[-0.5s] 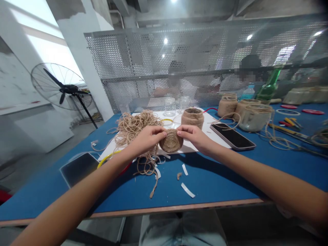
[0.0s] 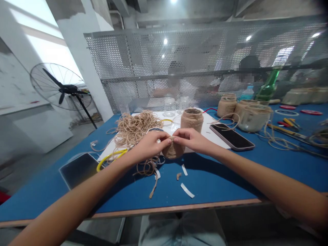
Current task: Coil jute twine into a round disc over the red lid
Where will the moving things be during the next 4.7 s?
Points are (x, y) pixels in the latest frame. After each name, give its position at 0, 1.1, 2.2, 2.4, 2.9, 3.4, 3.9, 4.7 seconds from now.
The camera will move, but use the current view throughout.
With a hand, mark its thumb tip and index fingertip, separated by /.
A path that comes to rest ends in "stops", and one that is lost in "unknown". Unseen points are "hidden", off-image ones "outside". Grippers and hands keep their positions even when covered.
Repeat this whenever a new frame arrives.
coiled jute disc lid: (173, 148) (174, 146) (175, 134) (175, 134) (173, 134) (175, 141) stops
left hand: (172, 141)/(171, 146) (169, 140)/(168, 147) (166, 130)/(171, 131) (167, 130)/(172, 130) (167, 132)/(172, 129) (170, 137)/(173, 138) (167, 132)/(166, 133) (165, 135)/(167, 131)
right hand: (174, 139)/(173, 142) (176, 136)/(174, 138) (181, 126)/(181, 128) (181, 126)/(181, 129) (181, 128)/(181, 131) (177, 131)/(177, 135) stops

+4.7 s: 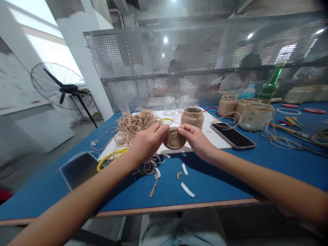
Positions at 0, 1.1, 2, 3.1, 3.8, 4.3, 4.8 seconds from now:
coiled jute disc lid: (174, 139) (173, 143) (173, 146) (173, 138) (175, 142) (172, 138) (169, 137)
left hand: (165, 135)/(167, 130) (171, 140)/(171, 143) (170, 137)/(171, 137) (165, 134)/(169, 128) (167, 136)/(177, 129) (165, 132)/(172, 125) (164, 129)/(169, 127)
right hand: (179, 129)/(179, 134) (175, 136)/(173, 139) (175, 136)/(175, 140) (178, 130)/(179, 133) (178, 131)/(177, 134) (178, 131)/(177, 134) (178, 132)/(174, 133)

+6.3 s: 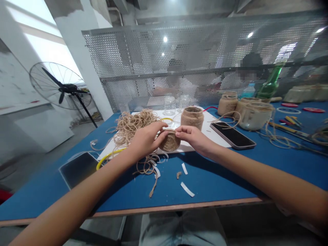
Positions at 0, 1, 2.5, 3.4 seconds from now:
coiled jute disc lid: (170, 141) (171, 144) (172, 154) (170, 151)
left hand: (167, 133)/(168, 127) (170, 133)/(170, 140) (170, 143)/(166, 149) (119, 149)/(114, 153)
right hand: (176, 134)/(175, 136) (175, 135)/(176, 140) (174, 142)/(176, 147) (170, 158)/(164, 144)

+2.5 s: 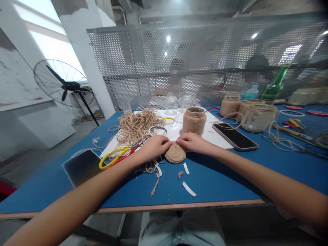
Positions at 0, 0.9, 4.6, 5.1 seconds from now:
red and yellow scissors: (121, 153) (124, 152) hidden (146, 147)
left hand: (173, 142)/(168, 149) (122, 147)/(117, 151) unknown
right hand: (177, 141)/(179, 147) (173, 157)/(167, 143) (175, 154)/(172, 149) (175, 154)/(171, 148)

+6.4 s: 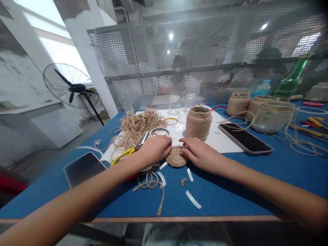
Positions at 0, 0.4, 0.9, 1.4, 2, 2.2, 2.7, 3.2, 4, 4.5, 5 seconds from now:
coiled jute disc lid: (176, 156) (177, 157) (177, 158) (175, 157) (179, 153) (180, 152) (177, 147) (180, 158) (179, 160) stops
left hand: (171, 147)/(168, 148) (171, 148)/(167, 150) (172, 149)/(172, 152) (171, 147)/(172, 148) (179, 143)/(182, 136) (178, 142)/(179, 143) (173, 137)/(174, 140) (178, 145)/(178, 150) (176, 149)/(176, 150) (167, 140)/(168, 140) (159, 135)/(159, 136)
right hand: (182, 150)/(179, 144) (185, 150)/(187, 152) (186, 152)/(184, 148) (185, 151)/(183, 152) (185, 144)/(183, 149) (185, 142)/(186, 148) (186, 141)/(178, 145) (183, 146)/(180, 149) (185, 144)/(181, 144) (185, 147)/(181, 147) (187, 146)/(181, 146)

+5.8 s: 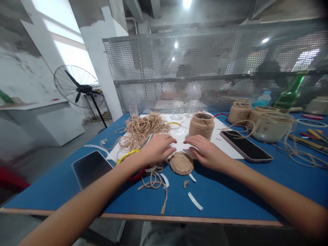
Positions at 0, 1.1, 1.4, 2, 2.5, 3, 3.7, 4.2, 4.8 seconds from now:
coiled jute disc lid: (181, 163) (183, 135) (210, 109) (210, 114) stops
left hand: (176, 153)/(177, 144) (189, 144)/(190, 115) (215, 117)/(212, 94) (216, 120)/(211, 100) (204, 102)/(205, 104) (207, 115)/(203, 102) (209, 114)/(203, 102) (210, 115)/(205, 103) (210, 115)/(206, 105)
right hand: (191, 149)/(184, 145) (219, 125)/(211, 123) (243, 114)/(236, 112) (248, 111)/(239, 111) (228, 108)/(220, 104) (214, 120)/(216, 103) (213, 115)/(212, 101) (213, 118)/(212, 104) (213, 120)/(211, 107)

